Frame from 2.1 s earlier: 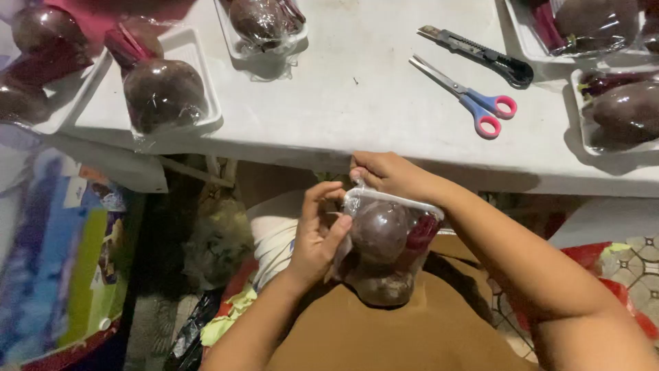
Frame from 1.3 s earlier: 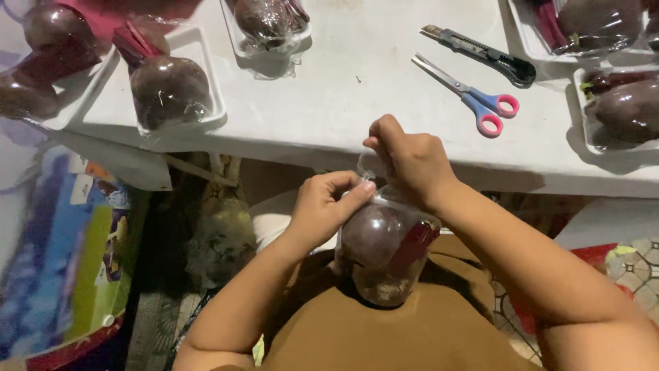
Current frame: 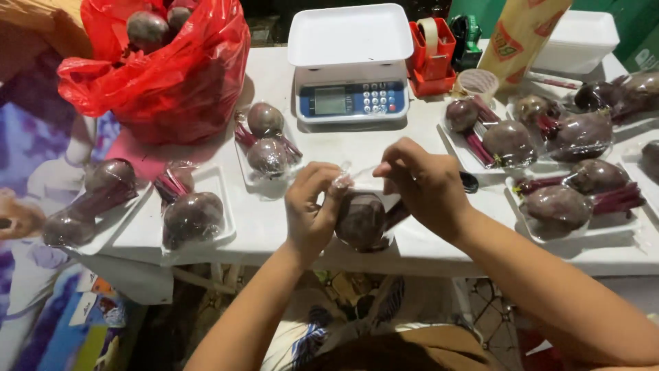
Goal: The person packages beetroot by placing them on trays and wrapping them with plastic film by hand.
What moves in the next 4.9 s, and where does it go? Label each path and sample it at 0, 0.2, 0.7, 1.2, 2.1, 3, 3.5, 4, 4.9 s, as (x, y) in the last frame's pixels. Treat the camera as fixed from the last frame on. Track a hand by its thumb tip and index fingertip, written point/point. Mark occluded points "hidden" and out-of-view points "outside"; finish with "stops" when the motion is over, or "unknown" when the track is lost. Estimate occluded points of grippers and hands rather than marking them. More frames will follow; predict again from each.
wrapped tray of two small beetroots: (366, 218) (363, 221) (360, 223) (349, 228) (366, 229) (346, 223) (349, 219) (356, 208) (368, 192)
left hand: (343, 177)/(347, 182) (358, 188)/(353, 179) (338, 169)/(342, 184) (320, 163)/(322, 172) (320, 163)/(331, 179) (326, 187)/(320, 193) (323, 192)/(324, 195) (324, 214)/(314, 186) (324, 172)/(320, 175)
right hand: (380, 165)/(385, 170) (373, 172)/(377, 175) (362, 166)/(368, 164) (342, 164)/(344, 174) (349, 167)/(350, 176) (349, 181)/(354, 193) (352, 187)/(352, 191) (365, 189)/(359, 184) (398, 178)/(384, 184)

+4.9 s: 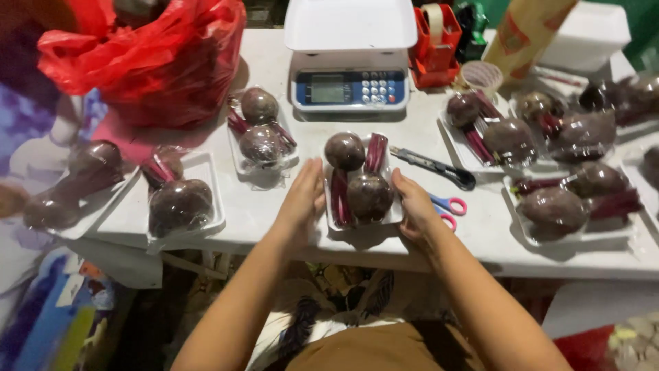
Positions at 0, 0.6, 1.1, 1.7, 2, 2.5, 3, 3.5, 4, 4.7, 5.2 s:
wrapped tray of two small beetroots: (360, 183) (332, 167) (320, 170) (324, 173) (328, 168) (293, 148) (255, 127) stops
wrapped tray of two large beetroots: (261, 132) (261, 132) (264, 130) (276, 121) (273, 124) (221, 118) (299, 188) (377, 180) (346, 187) (350, 189) (360, 187)
blue and pink scissors: (432, 203) (432, 203) (432, 203) (432, 203) (432, 203) (432, 203) (418, 184) (438, 184) stops
left hand: (315, 160)/(312, 163) (309, 206)/(294, 192) (248, 162)/(251, 160) (255, 135)/(266, 141) (246, 146)/(245, 137) (168, 172)/(176, 149) (246, 212)/(255, 198) (324, 197)/(334, 174) (360, 214)/(312, 146) (365, 219)/(321, 152) (375, 217)/(336, 159)
right hand: (393, 170)/(378, 175) (357, 148)/(355, 159) (369, 159)/(359, 161) (373, 164)/(362, 165) (378, 161)/(370, 161) (282, 133)/(279, 133) (399, 181)/(404, 187) (413, 169)/(405, 156) (386, 175)/(378, 165) (375, 188)/(373, 188) (409, 124)/(404, 129)

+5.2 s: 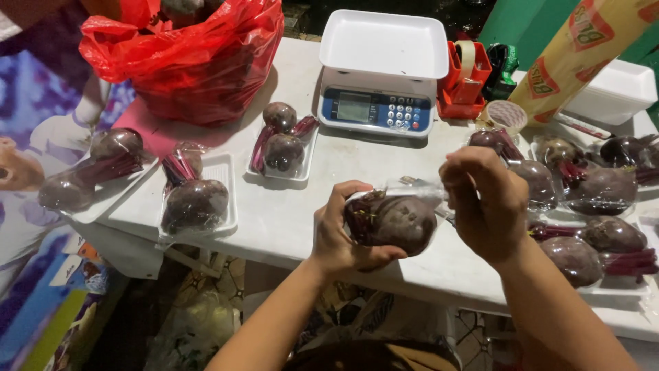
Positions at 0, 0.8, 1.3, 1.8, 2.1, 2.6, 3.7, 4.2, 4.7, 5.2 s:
wrapped tray of two large beetroots: (391, 223) (385, 227) (384, 222) (385, 223) (386, 228) (379, 231) (352, 240) (355, 239) (357, 235) (353, 234)
left hand: (402, 254)/(367, 189) (396, 177)/(397, 175) (385, 143)/(373, 158) (392, 232)/(389, 157) (400, 245)/(393, 168) (385, 214)/(372, 154) (307, 191)/(311, 202) (295, 200)/(300, 207) (296, 202)/(298, 209) (286, 215)/(290, 223)
right hand: (450, 167)/(445, 171) (415, 168)/(414, 170) (387, 190)/(383, 195) (394, 169)/(394, 177) (396, 154)/(390, 157) (391, 129)/(385, 139) (400, 279)/(404, 263) (412, 261)/(415, 257) (389, 273)/(407, 228) (370, 263)/(381, 232)

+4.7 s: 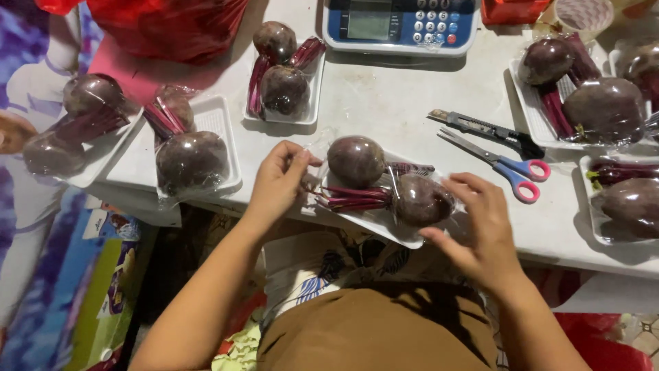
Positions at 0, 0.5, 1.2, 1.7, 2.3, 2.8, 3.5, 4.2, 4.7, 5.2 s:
wrapped tray of two large beetroots: (381, 188) (376, 185) (376, 184) (381, 188) (387, 185) (386, 187) (389, 194) (411, 201) (402, 203) (388, 197)
left hand: (307, 151)/(311, 159) (297, 165)/(303, 173) (300, 173)/(307, 180) (383, 206)/(365, 153) (436, 219)/(435, 168) (448, 213)/(418, 151) (443, 198)/(412, 148) (449, 217)/(432, 159) (437, 211)/(424, 148) (423, 197)/(428, 142)
right hand: (420, 229)/(444, 177) (397, 219)/(411, 183) (394, 217)/(407, 179) (463, 184)/(464, 175) (473, 189)/(464, 211) (467, 156)/(463, 156) (464, 151)/(454, 168) (482, 137)/(477, 152) (423, 145)/(420, 152) (403, 166)/(394, 159)

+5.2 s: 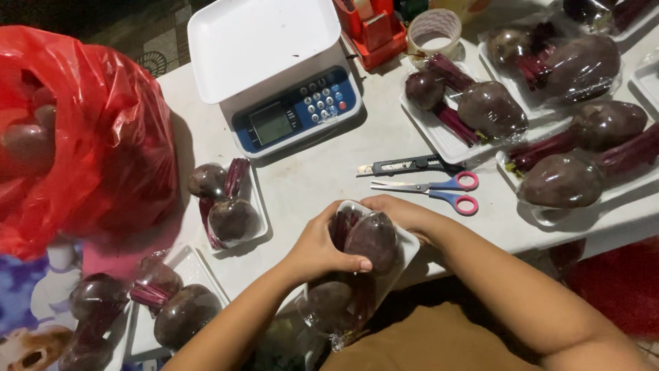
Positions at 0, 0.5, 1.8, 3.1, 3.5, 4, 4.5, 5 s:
wrapped tray of two large beetroots: (353, 268) (340, 236) (354, 225) (346, 248) (345, 239) (350, 238) (361, 230) (372, 226)
left hand: (372, 268)/(361, 208) (330, 212)/(321, 180) (304, 289)/(284, 262) (322, 197)/(310, 191) (335, 207)/(323, 206) (301, 223)/(302, 221) (313, 184)/(314, 183) (328, 194)/(329, 197)
right hand: (357, 228)/(349, 222) (346, 217)/(340, 217) (386, 225)/(359, 188) (349, 182)/(350, 192) (365, 168)/(364, 181) (376, 161)/(376, 176) (390, 148)/(386, 164) (384, 156)/(383, 165)

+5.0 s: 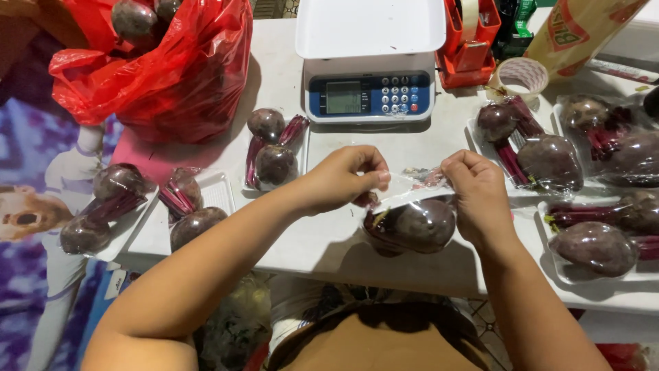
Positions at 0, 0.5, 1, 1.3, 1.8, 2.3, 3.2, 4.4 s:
wrapped tray of two large beetroots: (409, 220) (406, 216) (401, 217) (401, 218) (402, 215) (393, 217) (393, 218) (385, 217)
left hand: (385, 174)/(383, 178) (399, 169)/(400, 163) (366, 180)/(396, 186) (388, 191)/(387, 207) (393, 191)/(385, 183) (388, 178)/(377, 175) (390, 183)/(378, 177) (385, 185)/(387, 178)
right hand: (443, 163)/(440, 170) (453, 151)/(446, 164) (449, 152)/(440, 164) (441, 149)/(432, 162) (449, 147)/(438, 160) (401, 183)/(398, 173) (412, 165)/(410, 173) (414, 184)/(395, 184)

